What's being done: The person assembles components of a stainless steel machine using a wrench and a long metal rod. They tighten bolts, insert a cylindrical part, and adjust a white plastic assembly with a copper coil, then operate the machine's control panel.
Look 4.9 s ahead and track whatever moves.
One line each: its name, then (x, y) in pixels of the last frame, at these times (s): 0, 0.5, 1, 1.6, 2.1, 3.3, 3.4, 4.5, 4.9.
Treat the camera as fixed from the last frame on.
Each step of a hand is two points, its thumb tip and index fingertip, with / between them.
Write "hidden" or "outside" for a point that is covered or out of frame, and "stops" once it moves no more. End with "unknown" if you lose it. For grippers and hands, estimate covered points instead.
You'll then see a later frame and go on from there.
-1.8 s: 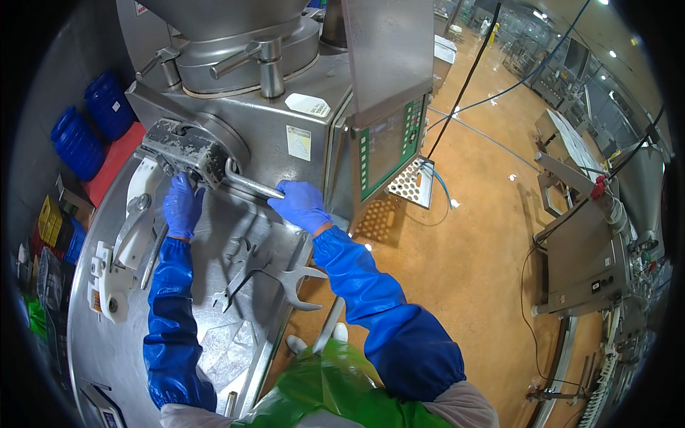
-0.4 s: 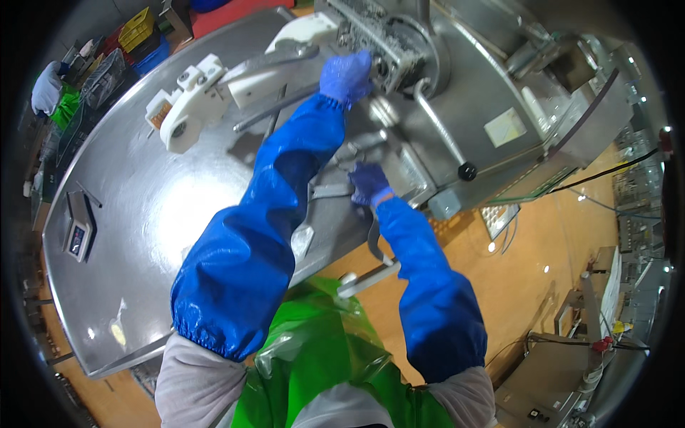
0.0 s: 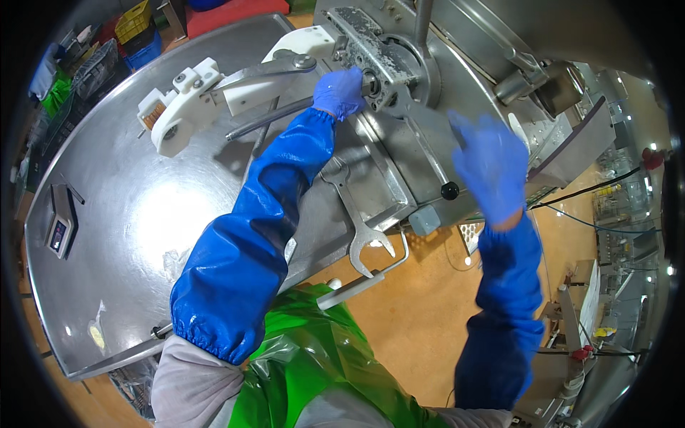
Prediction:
large double-ended steel wrench: (353, 214) (353, 214) (353, 214) (353, 214) (353, 214) (353, 214) (353, 214) (345, 180) (314, 104)
smaller flat steel wrench: (439, 126) (363, 55) (393, 55) (405, 34) (388, 41) (407, 61) stops
left hand: (359, 98)/(353, 83) (345, 90)/(342, 83) (359, 98)/(350, 98) (347, 86)/(346, 82) (356, 99)/(348, 98) (344, 99)/(334, 93) (344, 100)/(335, 95) (376, 171)/(368, 167) (337, 63)/(347, 95)
right hand: (468, 141)/(460, 121) (342, 18)/(344, 14) (374, 8)/outside (409, 2)/outside outside (423, 8)/outside (422, 7)/outside (413, 7)/outside (391, 7)/(390, 1)

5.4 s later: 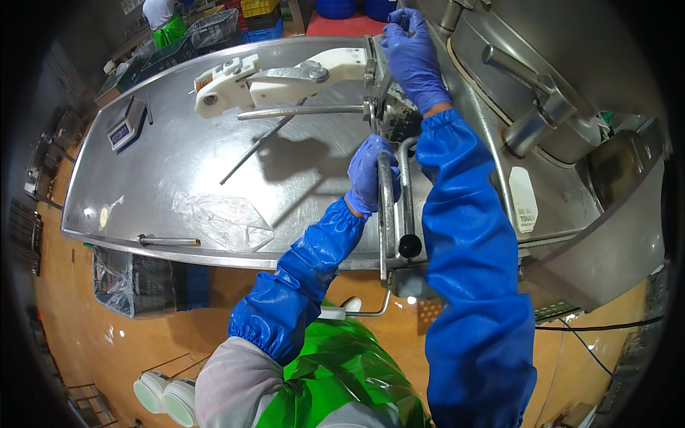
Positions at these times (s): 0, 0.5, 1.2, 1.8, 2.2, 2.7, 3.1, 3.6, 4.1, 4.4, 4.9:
large double-ended steel wrench: (384, 198) (316, 73) (341, 28) (339, 21) (251, 55) (303, 229) (300, 221) stops
smaller flat steel wrench: (384, 77) (386, 76) hidden hidden (325, 19) (341, 227) hidden hidden hidden hidden hidden
long thin metal rod: (260, 142) (260, 142) (260, 142) (260, 142) (260, 142) (260, 142) (260, 142) (260, 142) (329, 159) (351, 154) (255, 152)
white plastic assembly with copper-colored rollers: (229, 86) (229, 86) (229, 86) (229, 86) (229, 86) (229, 86) (229, 86) (235, 87) (259, 100) (263, 101) (257, 96)
left hand: (398, 160)/(389, 158) (316, 43)/(323, 54) (348, 16)/(352, 14) (349, 13)/(351, 15) (265, 23)/(279, 27) (325, 242)/(315, 219) (323, 237)/(320, 220) (209, 66)/(210, 60) (229, 101)/(228, 99) (234, 105)/(233, 103) (224, 94)/(234, 87)
right hand: (388, 24)/(390, 18) (386, 18)/(388, 12) (350, 13)/(353, 14) (352, 13)/(351, 12) outside (362, 211)/(354, 202) (358, 266)/(358, 257) (240, 161)/(261, 150) (327, 202)/(343, 179) (355, 194)/(365, 192) (242, 106)/(264, 104)

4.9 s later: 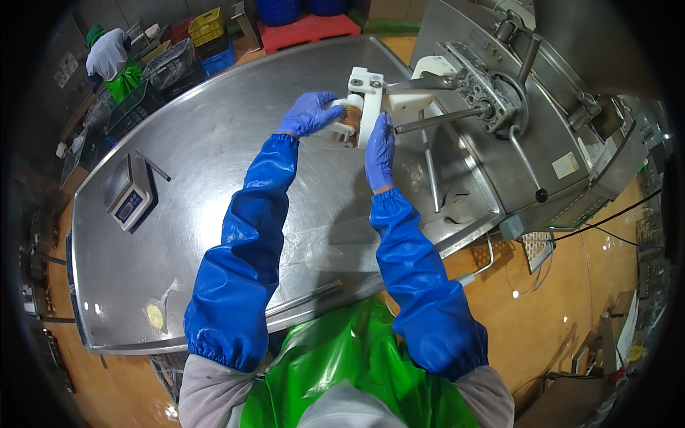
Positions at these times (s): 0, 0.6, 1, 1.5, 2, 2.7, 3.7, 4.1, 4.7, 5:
right hand: (376, 121)/(380, 116) (377, 120)/(378, 115) (361, 143)/(370, 121) (377, 110)/(371, 113) (362, 143)/(368, 121) (380, 113)/(376, 112) (380, 111)/(374, 112) (371, 135)/(375, 118) (370, 125)/(377, 113) (378, 114)/(374, 113)

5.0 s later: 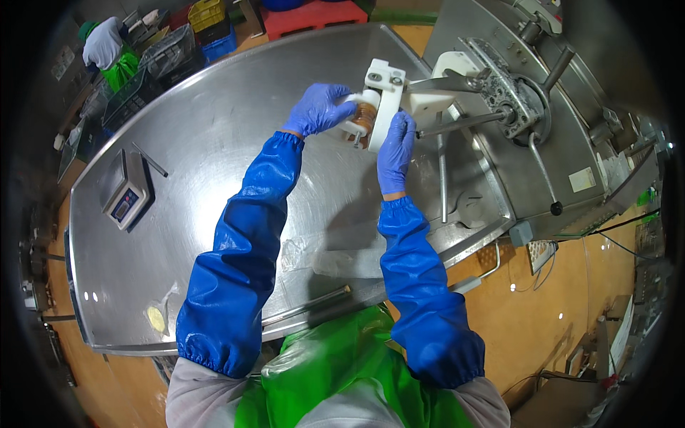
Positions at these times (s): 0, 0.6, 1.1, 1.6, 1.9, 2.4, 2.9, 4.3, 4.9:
right hand: (398, 115)/(393, 112) (382, 156)/(393, 130) (398, 116)/(399, 110) (400, 136)/(399, 120) (393, 153)/(395, 127) (402, 112)/(394, 110) (393, 141)/(397, 124) (383, 152)/(397, 125) (398, 116)/(392, 115)

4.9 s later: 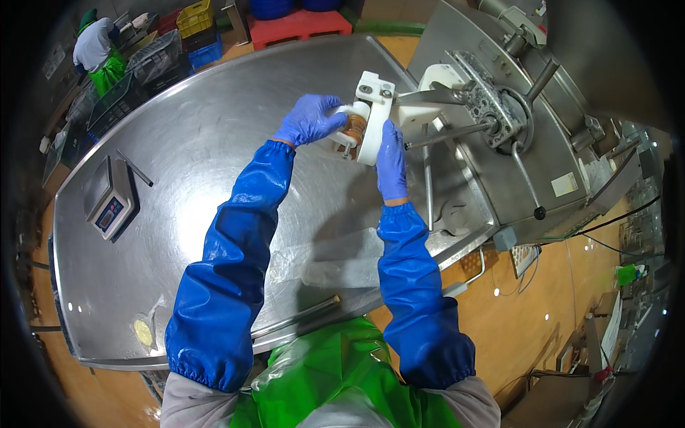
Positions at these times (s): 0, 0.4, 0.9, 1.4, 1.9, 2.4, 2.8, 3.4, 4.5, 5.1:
long thin metal rod: (428, 180) (428, 180) (459, 156) (450, 162) (466, 164) (476, 149) (478, 149) (471, 169) (477, 159) (477, 159)
white plastic assembly with copper-colored rollers: (365, 120) (367, 121) (391, 126) (389, 126) (394, 126) (395, 126) (383, 128) stops
gray paddle lever on bent steel arm: (455, 290) (455, 290) (455, 290) (455, 290) (455, 290) (455, 290) (455, 290) (455, 290) (435, 299) (438, 298)
left hand: (344, 119)/(339, 108) (344, 120)/(341, 111) (390, 136)/(368, 135) (381, 135)/(359, 131) (399, 143)/(376, 138) (384, 160)/(383, 128) (303, 164)/(275, 141) (292, 196)/(255, 180) (273, 192)/(244, 177) (287, 200)/(261, 180)
right hand: (387, 127)/(380, 126) (383, 147)/(388, 130) (470, 184)/(474, 170) (459, 184)/(463, 183) (479, 177)/(483, 169) (489, 162)/(494, 152) (491, 164)/(494, 157) (479, 182)/(485, 175) (427, 296)/(434, 301) (424, 299)/(419, 303)

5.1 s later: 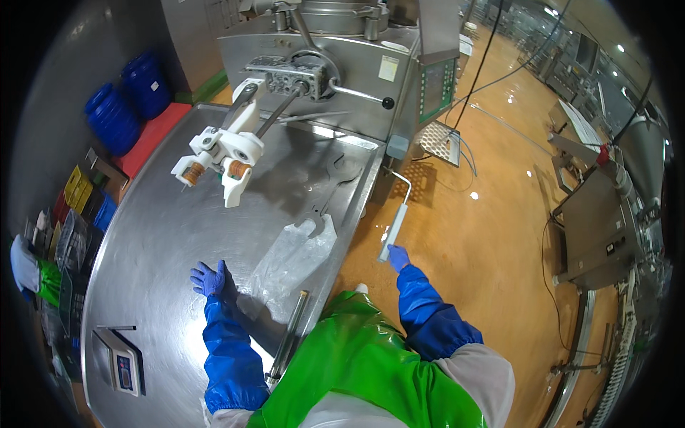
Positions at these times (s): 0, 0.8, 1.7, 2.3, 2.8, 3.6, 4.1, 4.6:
left hand: (223, 261)/(198, 263) (310, 260)/(286, 261) (294, 267)/(277, 275) (293, 268)/(276, 276) (293, 271)/(275, 278) (297, 266)/(280, 272) (301, 285)/(281, 282) (266, 355)/(246, 361)
right hand: (387, 244)/(386, 250) (415, 76)/(411, 84) (439, 64)/(435, 71) (444, 65)/(442, 73) (440, 74)/(439, 82) (434, 111)/(433, 123) (397, 237)/(392, 246) (389, 238)/(390, 241)

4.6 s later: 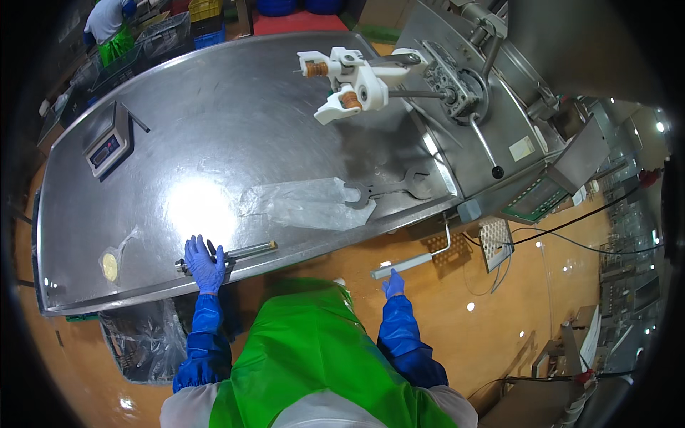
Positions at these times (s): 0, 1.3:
right hand: (392, 268)/(390, 271) (389, 224)/(385, 232)

